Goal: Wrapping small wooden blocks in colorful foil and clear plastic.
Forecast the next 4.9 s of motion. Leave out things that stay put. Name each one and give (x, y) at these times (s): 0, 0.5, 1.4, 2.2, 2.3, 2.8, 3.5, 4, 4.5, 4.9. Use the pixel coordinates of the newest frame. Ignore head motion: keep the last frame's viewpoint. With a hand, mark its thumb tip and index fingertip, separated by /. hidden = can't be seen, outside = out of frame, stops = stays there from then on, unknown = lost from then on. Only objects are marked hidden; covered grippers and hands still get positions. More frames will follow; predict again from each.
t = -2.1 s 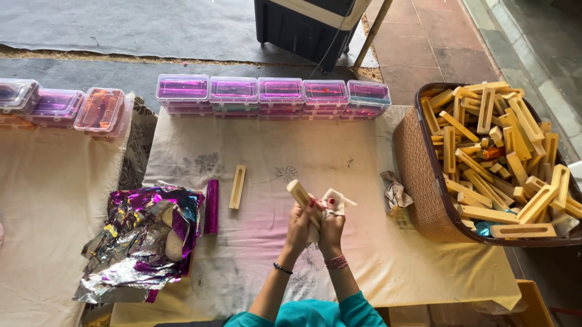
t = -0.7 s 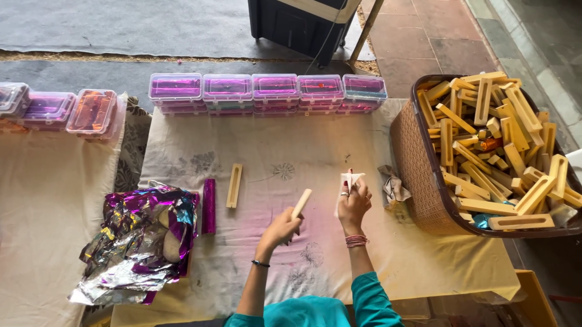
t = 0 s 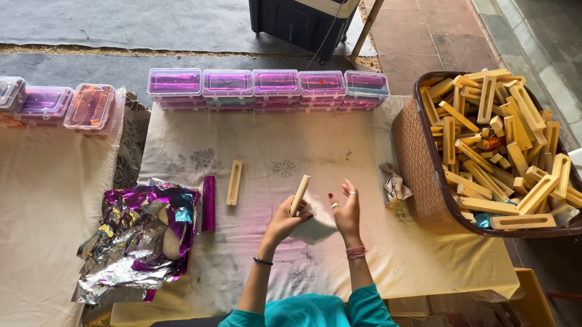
slotted wooden block: (298, 199) (291, 203) (294, 199) (302, 200) (299, 201) (291, 188) (286, 190) (278, 196) (284, 177) hidden
white wiping cloth: (315, 223) (324, 180) (295, 193) (309, 170) (307, 168) (303, 194) (292, 188) (298, 208) (282, 183) (279, 210)
left hand: (311, 215)/(305, 205) (291, 202)/(296, 199) (274, 191)/(302, 205) (306, 213)/(299, 188) (307, 213)/(295, 185) (298, 196)/(294, 193) (284, 199)/(297, 192) (266, 192)/(281, 179) (284, 197)/(294, 181) (264, 192)/(263, 176)
right hand: (329, 196)/(341, 181) (323, 200)/(320, 188) (306, 206)/(297, 203) (312, 184)/(305, 174) (308, 187)/(303, 173) (312, 189)/(304, 184) (297, 214)/(293, 189) (294, 222)/(295, 204) (290, 207)/(280, 186) (286, 233)/(279, 224)

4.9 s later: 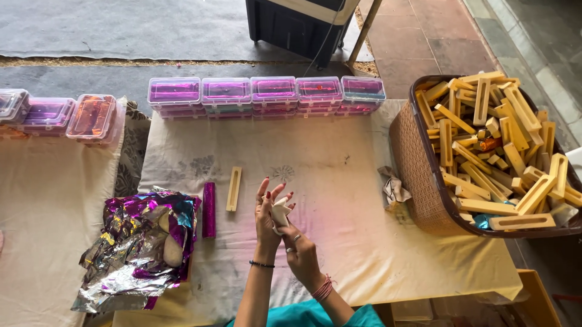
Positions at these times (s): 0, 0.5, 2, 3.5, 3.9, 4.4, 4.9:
slotted wooden block: hidden hidden (273, 222) (284, 221) (292, 219) stops
slotted wooden block: (234, 188) (234, 188) (234, 188) (234, 188) (234, 188) (240, 190) (265, 205)
white wiping cloth: (280, 213) (273, 203) (291, 228) (382, 238) stops
left hand: (265, 196)/(264, 180) (270, 198)/(276, 185) (250, 196)/(260, 186) (292, 223)/(280, 214) (290, 222)/(279, 207) (243, 207)/(238, 191) (264, 213)/(269, 213)
right hand: (287, 237)/(280, 227) (284, 226)/(276, 216) (301, 240)/(295, 238) (368, 243)/(382, 233) (334, 264)/(348, 248) stops

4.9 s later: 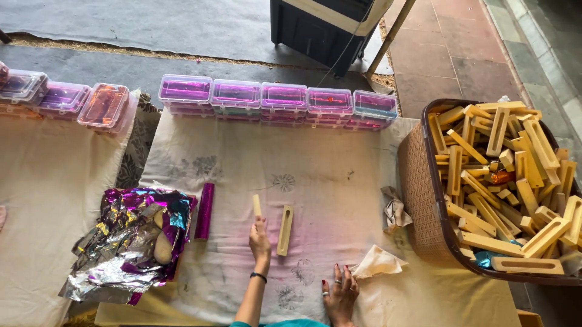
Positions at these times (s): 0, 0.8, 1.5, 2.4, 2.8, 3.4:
slotted wooden block: (258, 215) (284, 226) (283, 226) (287, 229) (285, 220) (285, 218)
left hand: (259, 221)/(264, 221) (290, 236)/(277, 226) (288, 235)/(272, 230) (295, 244)/(278, 232) (290, 235)/(277, 222) (291, 230)/(278, 224)
right hand: (324, 282)/(337, 266) (335, 287)/(339, 268) stops

